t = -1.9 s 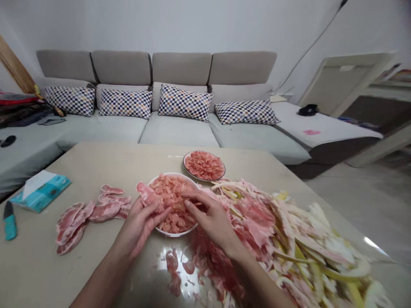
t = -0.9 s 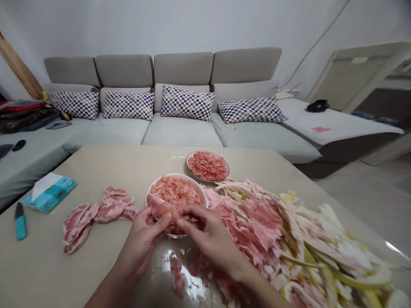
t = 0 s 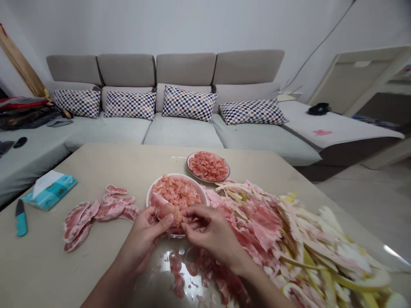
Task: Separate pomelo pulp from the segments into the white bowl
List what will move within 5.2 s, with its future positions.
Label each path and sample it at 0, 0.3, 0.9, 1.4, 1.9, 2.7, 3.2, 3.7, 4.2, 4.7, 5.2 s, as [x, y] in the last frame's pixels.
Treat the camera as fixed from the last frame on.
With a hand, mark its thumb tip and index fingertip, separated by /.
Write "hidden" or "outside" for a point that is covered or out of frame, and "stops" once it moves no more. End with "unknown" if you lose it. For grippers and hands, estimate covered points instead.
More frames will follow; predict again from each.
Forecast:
pink pomelo segment: [166, 208] [163, 207] [159, 205] [160, 211] [159, 215] [168, 225] [157, 209] [162, 216] [161, 213] [157, 209] [159, 212]
left hand: [176, 214]/[172, 213] [172, 210]/[170, 208] [169, 207]/[166, 206] [175, 212]/[169, 210] [176, 216]/[170, 215] [189, 229]/[182, 226] [163, 210]/[163, 205] [174, 223]/[170, 213] [171, 218]/[168, 210] [165, 212]/[161, 208] [164, 210]/[165, 210]
right hand: [181, 224]/[177, 219] [181, 216]/[176, 210] [187, 204]/[183, 202] [181, 211]/[176, 206] [180, 210]/[178, 212] [193, 199]/[188, 190] [192, 204]/[191, 206] [176, 224]/[173, 220] [180, 214]/[178, 211] [192, 201]/[188, 198] [185, 205]/[181, 194]

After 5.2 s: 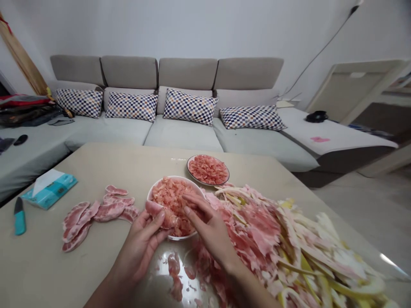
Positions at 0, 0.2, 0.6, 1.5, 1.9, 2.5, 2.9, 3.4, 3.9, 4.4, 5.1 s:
pink pomelo segment: [161, 213] [161, 213] [160, 215] [165, 216] [163, 212] [158, 209] [166, 221] [166, 220] [164, 209] [167, 214] [167, 221]
left hand: [166, 212]/[166, 212] [164, 209]/[167, 210] [166, 212]/[164, 213] [164, 212]/[161, 212] [157, 212]/[157, 207] [162, 209]/[158, 206] [174, 222]/[168, 215] [172, 220]/[166, 216] [164, 211]/[159, 208] [172, 218]/[164, 217] [174, 221]/[166, 220]
right hand: [186, 207]/[182, 197] [173, 223]/[172, 210] [179, 217]/[177, 203] [194, 217]/[186, 223] [196, 211]/[193, 218] [183, 256]/[172, 248] [180, 222]/[180, 213] [184, 213]/[180, 217] [184, 209]/[179, 199] [185, 217]/[181, 214] [187, 221]/[179, 219]

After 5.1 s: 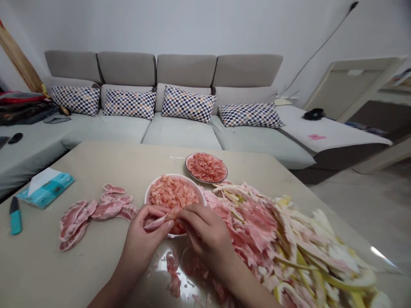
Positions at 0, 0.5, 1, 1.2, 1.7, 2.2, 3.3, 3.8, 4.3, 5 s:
pink pomelo segment: [164, 219] [167, 217] [169, 214] [170, 216] [166, 210] [174, 215] [160, 212] [169, 220] stops
left hand: [172, 219]/[164, 218] [171, 216]/[165, 216] [166, 214]/[166, 209] [166, 214]/[165, 212] [163, 210]/[165, 208] [172, 219]/[170, 206] [155, 204]/[158, 198] [175, 227]/[169, 209] [173, 226]/[172, 220] [171, 225]/[171, 218]
right hand: [185, 219]/[177, 217] [187, 218]/[183, 224] [190, 207]/[190, 215] [191, 208]/[190, 216] [184, 209]/[180, 197] [184, 214]/[179, 215] [190, 222]/[178, 222] [195, 257]/[195, 267] [179, 224]/[179, 219] [179, 215]/[176, 217]

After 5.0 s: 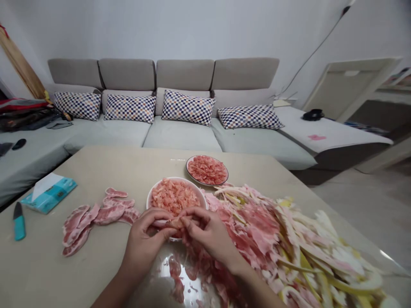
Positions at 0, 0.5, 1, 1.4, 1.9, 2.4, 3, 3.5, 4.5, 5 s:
pink pomelo segment: [169, 224] [169, 222] [169, 221] [169, 224] [171, 226] [168, 221] [175, 224] [177, 223] [162, 224] [161, 227]
left hand: [173, 228]/[173, 222] [171, 226]/[173, 219] [172, 225]/[168, 216] [173, 228]/[174, 212] [176, 230]/[178, 217] [174, 225]/[171, 210] [182, 236]/[174, 207] [178, 229]/[178, 212] [176, 224]/[173, 211] [176, 225]/[176, 219]
right hand: [181, 219]/[178, 221] [179, 216]/[179, 218] [186, 209]/[182, 212] [188, 207]/[182, 208] [192, 201]/[188, 199] [182, 215]/[178, 214] [182, 215]/[183, 231] [185, 217]/[186, 234] [184, 219]/[183, 230] [181, 219]/[180, 230]

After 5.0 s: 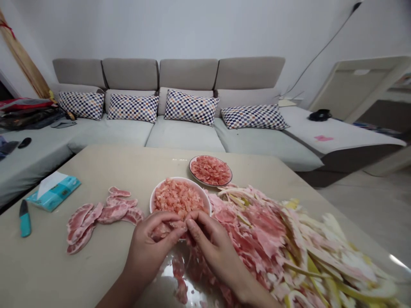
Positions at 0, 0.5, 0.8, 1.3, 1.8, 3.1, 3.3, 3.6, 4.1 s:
pink pomelo segment: [165, 228] [163, 227] [164, 228] [165, 226] [165, 226] [156, 220] [156, 219] [167, 229] [164, 229]
left hand: [180, 226]/[181, 219] [180, 223]/[177, 222] [184, 229]/[180, 227] [181, 222]/[179, 218] [180, 216]/[176, 214] [156, 206]/[152, 190] [159, 211]/[153, 193] [168, 224]/[163, 201] [172, 239]/[166, 223]
right hand: [186, 219]/[185, 230] [183, 226]/[184, 236] [186, 224]/[188, 235] [186, 225]/[182, 226] [187, 219]/[185, 223] [206, 259]/[197, 270] [197, 243]/[186, 245] [188, 235]/[180, 226] [179, 237]/[171, 236]

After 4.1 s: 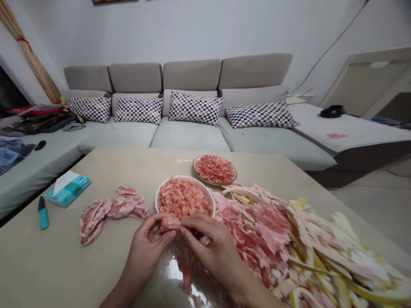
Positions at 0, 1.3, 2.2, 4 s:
pink pomelo segment: [170, 222] [167, 229] [165, 229] [169, 232]
left hand: [177, 231]/[171, 217] [177, 237]/[170, 206] [172, 227]/[162, 202] [176, 235]/[173, 221]
right hand: [183, 229]/[175, 228] [183, 236]/[182, 240] unknown

